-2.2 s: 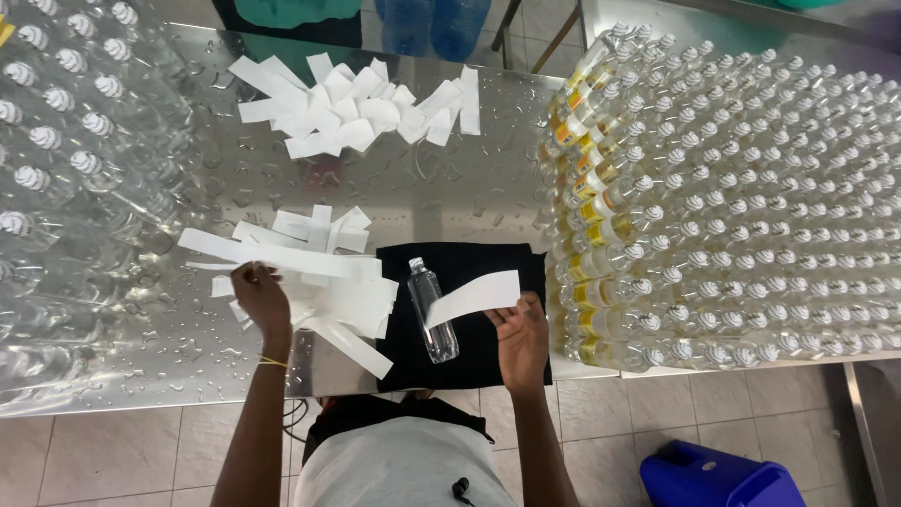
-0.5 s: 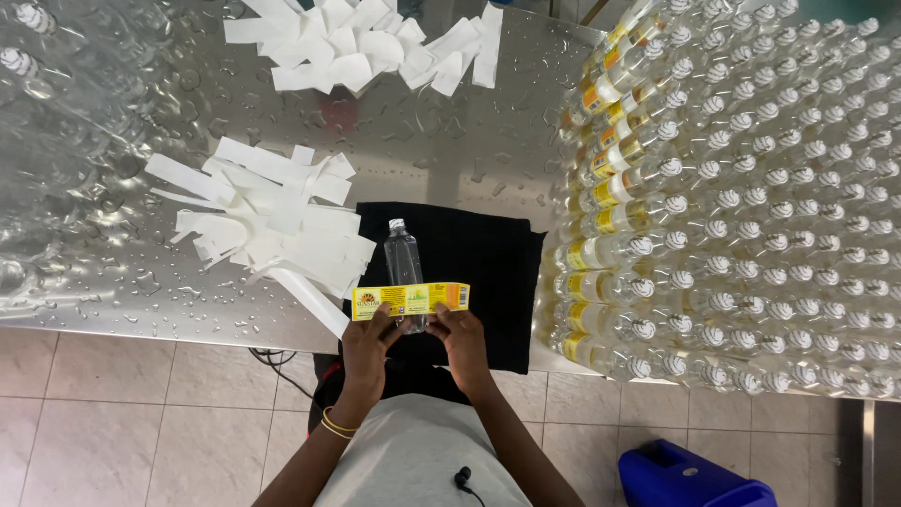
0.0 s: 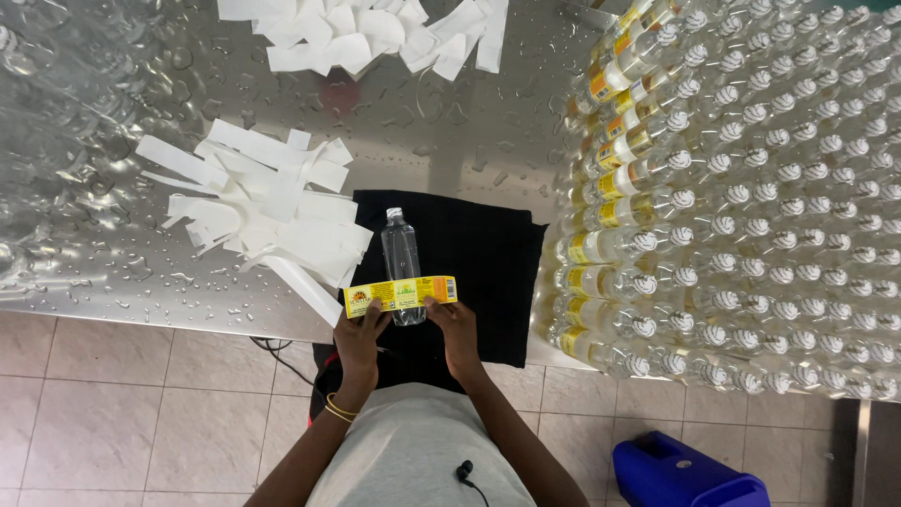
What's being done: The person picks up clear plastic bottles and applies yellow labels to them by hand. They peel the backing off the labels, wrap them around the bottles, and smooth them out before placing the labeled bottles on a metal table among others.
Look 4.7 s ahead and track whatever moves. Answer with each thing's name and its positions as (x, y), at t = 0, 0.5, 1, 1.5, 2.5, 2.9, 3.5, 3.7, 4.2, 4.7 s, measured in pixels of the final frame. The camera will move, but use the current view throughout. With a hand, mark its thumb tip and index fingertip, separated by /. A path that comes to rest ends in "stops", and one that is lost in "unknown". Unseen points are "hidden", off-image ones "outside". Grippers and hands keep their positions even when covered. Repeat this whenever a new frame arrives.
clear plastic bottle: (403, 266) (403, 266) (404, 260) (366, 279) (422, 262) (463, 277) (614, 184) (613, 195) hidden hidden
yellow bottle label: (401, 294) (400, 296) (413, 285) (404, 298) (373, 261) (418, 282) (589, 202) (589, 211) hidden hidden
left hand: (378, 300)/(374, 301) (380, 303)/(374, 304) (378, 294)/(387, 295) (376, 267)/(371, 273) (391, 300)/(350, 250) (436, 295)/(426, 246) (357, 288)/(351, 267) (316, 304)/(316, 290) (136, 205)/(213, 162) outside
right hand: (420, 298)/(423, 298) (420, 300)/(423, 298) (410, 302)/(440, 283) (385, 323)/(403, 277) (431, 262)/(478, 235) (455, 296)/(501, 252) (597, 190)/(629, 166) (606, 205)/(632, 179) (172, 264)/(175, 196) (76, 101)/(72, 36)

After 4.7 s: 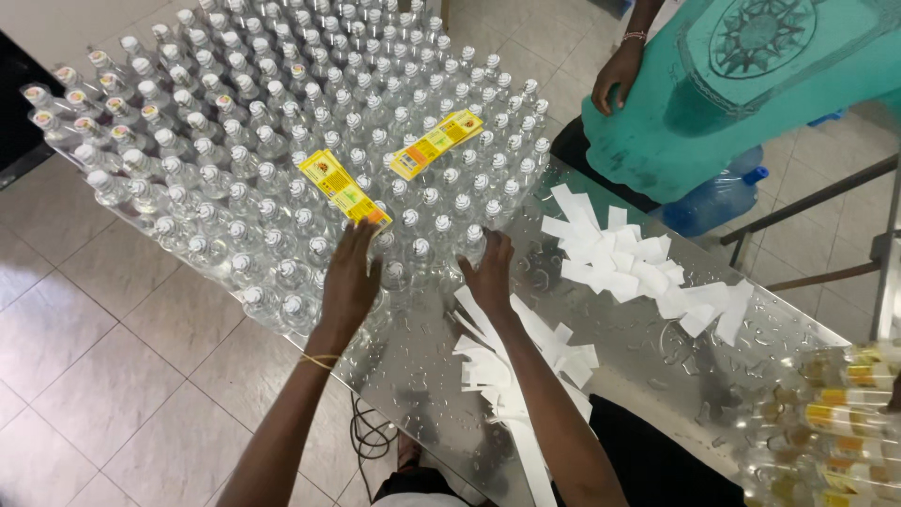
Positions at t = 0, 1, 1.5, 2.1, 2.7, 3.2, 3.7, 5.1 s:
clear plastic bottle: (472, 246) (636, 498) (623, 506) stops
yellow bottle label: (342, 190) (453, 241) (684, 455) outside outside outside outside outside
white label backing strip: hidden (457, 243) (685, 456) outside outside outside outside outside
left hand: (385, 263)/(377, 225) (426, 255)/(420, 241) (660, 443)/(649, 428) (696, 495)/(692, 486) (666, 484)/(664, 471) (670, 483)/(675, 468) (670, 492)/(675, 483) outside
right hand: (455, 259)/(482, 228) (634, 460)/(653, 454) outside/(750, 503) outside/(706, 488) (697, 497)/(704, 487) (681, 501)/(690, 482) outside/(710, 504) outside

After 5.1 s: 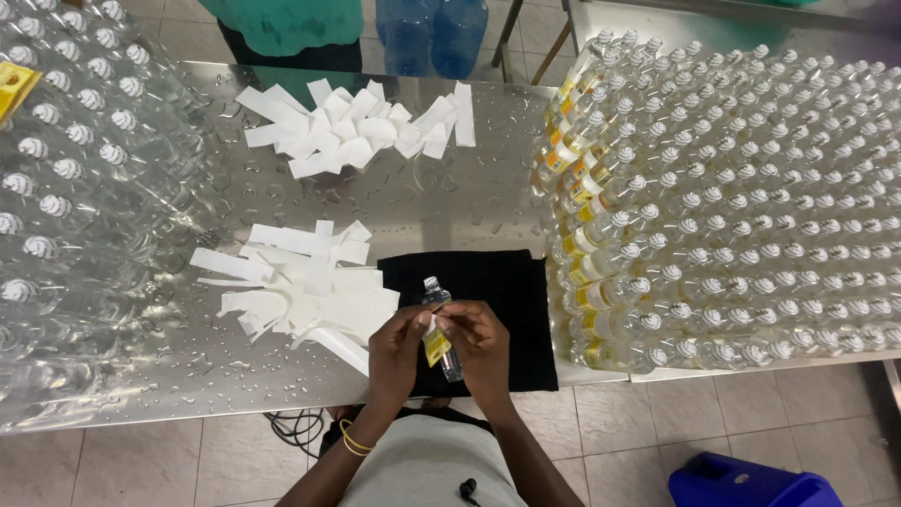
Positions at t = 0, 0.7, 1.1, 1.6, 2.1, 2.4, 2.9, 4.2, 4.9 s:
clear plastic bottle: (445, 332) (445, 332) (445, 332) (445, 332) (445, 332) (445, 332) (445, 332) (421, 326) (406, 316)
yellow bottle label: (435, 342) (440, 290) (471, 270) (435, 325) (457, 346) (453, 353) (450, 354) (458, 337) (433, 343)
white label backing strip: (431, 334) (344, 288) (324, 281) hidden hidden hidden hidden hidden hidden
left hand: (422, 312)/(434, 305) (295, 275)/(303, 273) (303, 283)/(291, 274) (422, 321)/(418, 329) (445, 348)/(437, 356) (438, 356)/(431, 364) (433, 355)/(429, 363) (408, 322)/(387, 302) (408, 317)/(384, 288)
right hand: (441, 318)/(445, 307) (493, 300)/(499, 296) (494, 284)/(497, 272) (497, 335)/(490, 326) (483, 341)/(479, 341) (474, 346)/(475, 345) (471, 346)/(471, 345) (454, 371)/(501, 303) (436, 339)/(447, 301)

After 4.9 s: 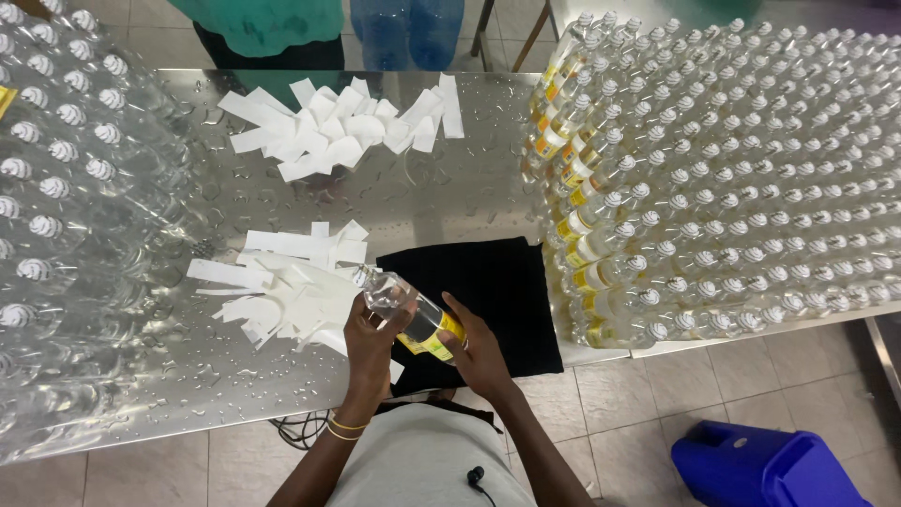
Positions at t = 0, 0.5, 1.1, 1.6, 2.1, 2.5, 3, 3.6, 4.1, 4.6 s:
clear plastic bottle: (408, 313) (452, 280) (504, 287) (557, 181) (566, 176) hidden hidden hidden hidden hidden
yellow bottle label: (438, 337) (428, 296) (479, 300) (547, 199) (554, 198) hidden hidden hidden hidden hidden
clear plastic bottle: hidden hidden hidden hidden hidden hidden (138, 182) (222, 206) (449, 311) (445, 326)
yellow bottle label: hidden hidden hidden hidden hidden outside outside outside outside (347, 257)
left hand: (411, 313)/(385, 286) (466, 301)/(419, 241) (492, 312)/(479, 277) (439, 305)/(418, 279) (377, 314)/(379, 294) (232, 290)/(263, 244) outside outside outside (307, 271)/(294, 254)
right hand: (441, 332)/(448, 295) (435, 286)/(489, 215) (507, 296)/(525, 257) (551, 185)/(564, 156) (552, 184)/(560, 156) (243, 297)/(231, 236) (154, 203)/(129, 150) (242, 201)/(283, 159) (429, 275)/(448, 268) (434, 274)/(436, 251)

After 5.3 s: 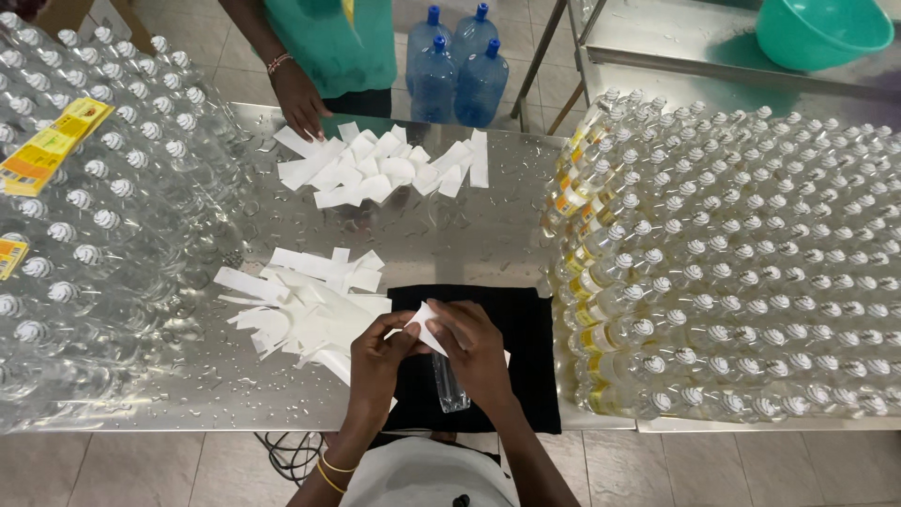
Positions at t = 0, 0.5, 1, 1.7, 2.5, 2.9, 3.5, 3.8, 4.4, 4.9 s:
yellow bottle label: (429, 328) (410, 333) (418, 339) (404, 351) (418, 365) (411, 323) (449, 307) (405, 339) (447, 364) (453, 378)
white label backing strip: (429, 328) (412, 333) (420, 339) (405, 351) (416, 355) (375, 320) (307, 306) hidden hidden hidden
left hand: (416, 324)/(417, 315) (405, 322)/(406, 314) (404, 326)/(412, 311) (409, 318)/(405, 291) (414, 336)/(424, 325) (355, 315)/(375, 316) (282, 307)/(269, 295) (381, 335)/(408, 340) (434, 369)/(429, 369) (431, 385)/(423, 392)
right hand: (431, 325)/(428, 305) (415, 322)/(411, 309) (433, 315)/(425, 305) (446, 323)/(447, 301) (428, 340)/(433, 326) (443, 328)/(447, 327) (474, 308)/(477, 303) (439, 368)/(425, 362) (485, 388)/(475, 380) (476, 374)/(478, 376)

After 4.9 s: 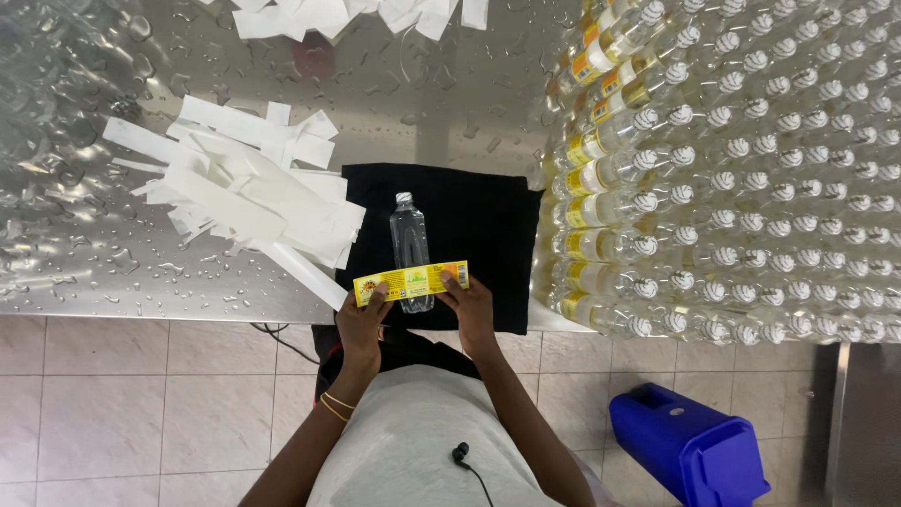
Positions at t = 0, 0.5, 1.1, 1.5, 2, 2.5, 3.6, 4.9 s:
clear plastic bottle: (411, 252) (411, 252) (408, 251) (400, 238) (360, 245) (357, 239) (487, 194) hidden
yellow bottle label: (411, 282) (411, 286) (409, 281) (415, 271) (384, 291) (370, 279) (458, 214) hidden
left hand: (387, 286)/(379, 289) (385, 286)/(379, 289) (392, 279)/(384, 288) (357, 268)/(361, 257) (368, 236)/(356, 235) (365, 235)/(348, 199) (467, 234)/(452, 185) (123, 239)/(192, 158)
right hand: (439, 275)/(443, 275) (438, 276)/(440, 276) (422, 287)/(446, 274) (413, 301)/(448, 261) (376, 307)/(401, 260) (425, 268)/(421, 230) (487, 206)/(504, 161) (113, 176)/(68, 93)

